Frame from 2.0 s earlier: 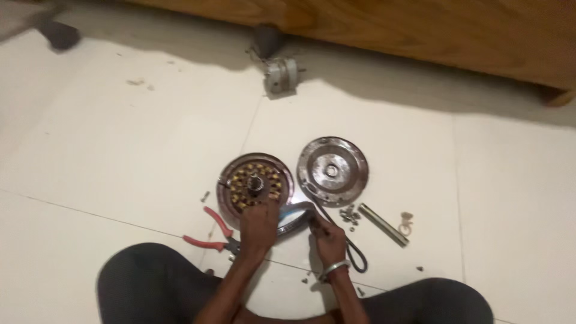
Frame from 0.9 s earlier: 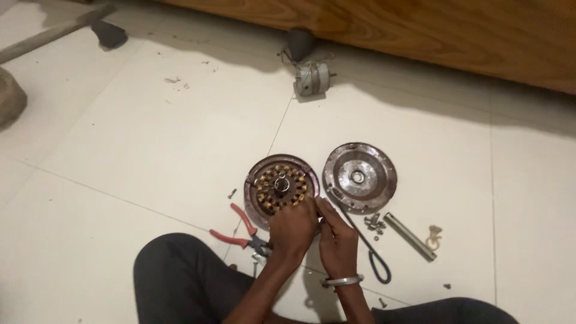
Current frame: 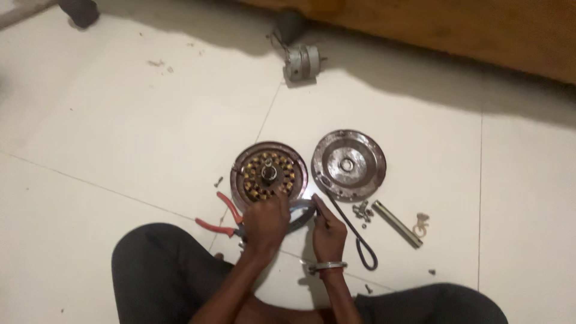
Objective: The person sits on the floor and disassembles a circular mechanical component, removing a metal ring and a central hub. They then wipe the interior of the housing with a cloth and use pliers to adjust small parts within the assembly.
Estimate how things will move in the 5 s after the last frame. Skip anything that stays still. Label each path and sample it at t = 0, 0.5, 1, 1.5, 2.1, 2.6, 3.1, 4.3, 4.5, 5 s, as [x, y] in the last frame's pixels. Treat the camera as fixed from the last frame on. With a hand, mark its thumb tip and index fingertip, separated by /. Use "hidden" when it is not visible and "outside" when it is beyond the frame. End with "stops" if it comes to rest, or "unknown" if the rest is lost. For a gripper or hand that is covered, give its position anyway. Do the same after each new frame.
blue-edged metal rotor ring: [290, 218] [286, 219] [295, 234] [308, 235] [357, 152] [344, 154] stops
left hand: [282, 191]/[282, 212] [253, 194]/[261, 210] [250, 194]/[243, 225] [267, 182]/[279, 199] [260, 177]/[241, 154] [257, 185]/[251, 160] [249, 191]/[241, 160] [235, 181]/[229, 179] [233, 177]/[228, 170] [232, 181]/[228, 176]
right hand: [318, 212]/[316, 194] [327, 232]/[324, 215] [337, 241]/[345, 223] [338, 255]/[329, 254] [328, 163]/[335, 156] [335, 181]/[330, 175] [282, 179]/[291, 157] [252, 171]/[257, 167] [258, 179]/[253, 172] [253, 174]/[272, 171]

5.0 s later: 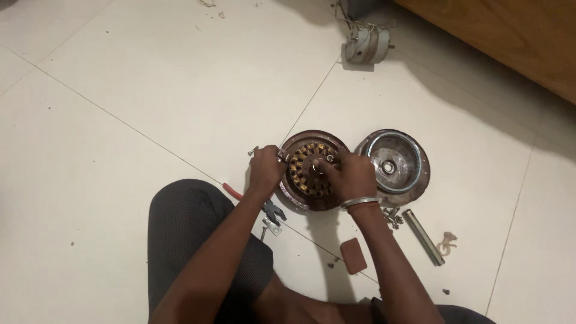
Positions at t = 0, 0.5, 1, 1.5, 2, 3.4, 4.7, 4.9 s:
maroon motor housing with copper coils: [314, 170] [314, 172] [320, 171] [320, 165] [319, 159] [312, 180] [315, 171] [313, 171]
left hand: [283, 162]/[278, 156] [284, 165]/[278, 159] [291, 158]/[286, 155] [293, 152]/[285, 150] [286, 127]/[288, 140] [322, 133]/[317, 135] [293, 136]/[294, 140] [292, 134]/[292, 139]
right hand: [317, 163]/[335, 165] [323, 171]/[321, 155] [314, 174]/[338, 151] [292, 178]/[338, 154] [293, 178]/[340, 138] [316, 181]/[316, 164] [332, 195]/[342, 195] [318, 193]/[342, 172]

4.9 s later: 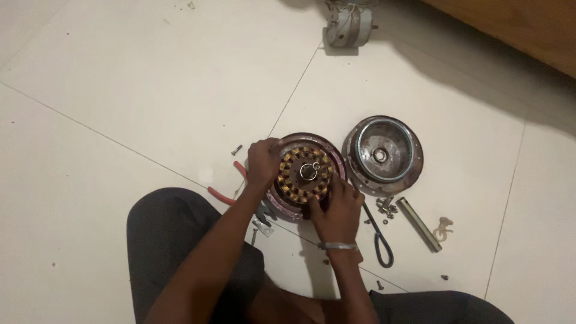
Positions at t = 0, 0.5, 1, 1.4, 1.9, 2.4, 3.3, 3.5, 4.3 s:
maroon motor housing with copper coils: [305, 176] [303, 176] [311, 175] [302, 177] [303, 179] [309, 180] [314, 188] stops
black metal rod with loop handle: [373, 221] [373, 221] [373, 221] [373, 221] [373, 221] [373, 221] [387, 240] [375, 263] [339, 242]
left hand: [281, 139]/[281, 144] [277, 138]/[276, 143] [284, 142]/[284, 140] [284, 135]/[284, 139] [299, 215]/[279, 152] [290, 199]/[290, 148] [312, 231]/[293, 154] [308, 229]/[294, 155] [312, 140]/[305, 142]
right hand: [311, 199]/[334, 176] [300, 195]/[331, 175] [317, 176]/[317, 169] [310, 170]/[308, 165] [304, 166]/[309, 164] [310, 168]/[310, 169] [385, 259]/[398, 257] [386, 295]/[395, 290] [341, 245]/[345, 256]

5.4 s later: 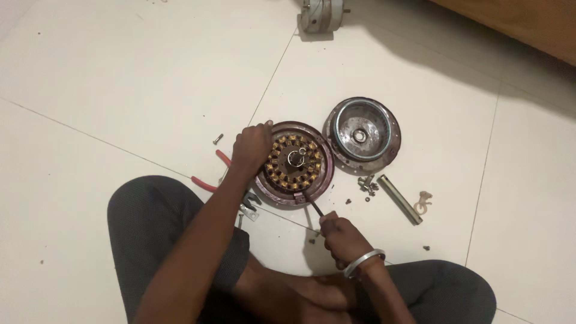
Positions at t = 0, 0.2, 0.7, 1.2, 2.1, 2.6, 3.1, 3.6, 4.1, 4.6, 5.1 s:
black metal rod with loop handle: [325, 219] [328, 219] [370, 213] [363, 209] [355, 201] stops
red-handled pliers: [234, 187] [234, 187] [234, 187] [238, 185] [318, 227] [318, 224] [312, 207] [311, 198] [345, 215] [339, 199] [340, 203]
left hand: [272, 121]/[265, 137] [271, 128]/[265, 138] [264, 134]/[249, 140] [234, 195]/[241, 173] [333, 244]/[328, 232] [268, 132]/[251, 143] [262, 141]/[259, 140] [263, 140]/[259, 142] [266, 135]/[259, 146] [222, 99]/[237, 109] [256, 123]/[245, 121]
right hand: [324, 218]/[325, 236] [324, 220]/[328, 242] [366, 219]/[367, 232] [365, 219]/[377, 210] [310, 256]/[308, 232] [322, 238]/[321, 239] [310, 221]/[322, 222] [309, 205]/[322, 229] [342, 233]/[357, 237] [328, 219]/[353, 207] [329, 218]/[349, 205]

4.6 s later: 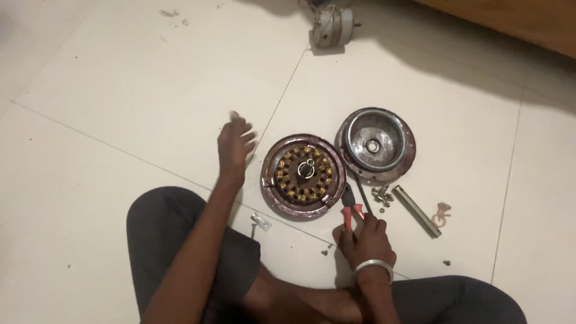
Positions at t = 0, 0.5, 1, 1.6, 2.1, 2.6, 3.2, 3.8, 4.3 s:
maroon motor housing with copper coils: [303, 176] [303, 176] [304, 174] [302, 174] [303, 173] [303, 173] [315, 166] [325, 184] [330, 190]
red-handled pliers: [352, 210] [354, 215] [341, 205] stops
left hand: [231, 111]/[247, 121] [264, 134]/[255, 132] [270, 154]/[270, 155] [269, 153]/[272, 154] [269, 154]/[271, 155] [273, 148]/[270, 154] [275, 125]/[293, 133] [275, 160]/[307, 157] [298, 157]/[308, 155]
right hand: [341, 231]/[367, 218] [342, 229]/[363, 216] [292, 175]/[312, 159] [301, 179]/[307, 162] [296, 179]/[309, 164] [303, 157]/[303, 153] [325, 143]/[320, 148] [355, 160]/[341, 169] [341, 175]/[335, 180]

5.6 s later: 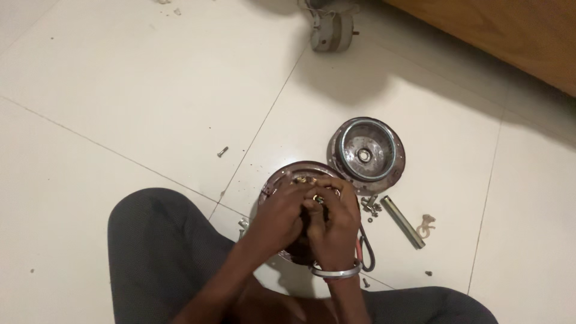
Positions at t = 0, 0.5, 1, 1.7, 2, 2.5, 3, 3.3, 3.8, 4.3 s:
maroon motor housing with copper coils: [306, 212] [300, 206] [275, 188] [279, 174] [277, 174] [276, 174] [276, 173] [282, 171] [283, 170] [281, 185]
red-handled pliers: [359, 245] [346, 236] [340, 232] [312, 243] [311, 241] [321, 247] [437, 302] [314, 248] [326, 255] [332, 250]
left hand: [296, 214]/[315, 191] [294, 200]/[307, 194] [281, 170]/[288, 175] [284, 170]/[292, 163] [282, 170]/[292, 163] [285, 172]/[289, 160] [285, 166]/[292, 153] [295, 164]/[294, 155] [297, 171]/[293, 165] [319, 174]/[288, 184]
right hand: [310, 198]/[311, 188] [329, 208]/[343, 189] [330, 235]/[342, 236] [303, 259]/[314, 248] [300, 257]/[313, 251] [309, 257]/[317, 252] [385, 261]/[398, 254] [306, 256]/[316, 251] [317, 263]/[325, 254] [318, 260]/[333, 248]

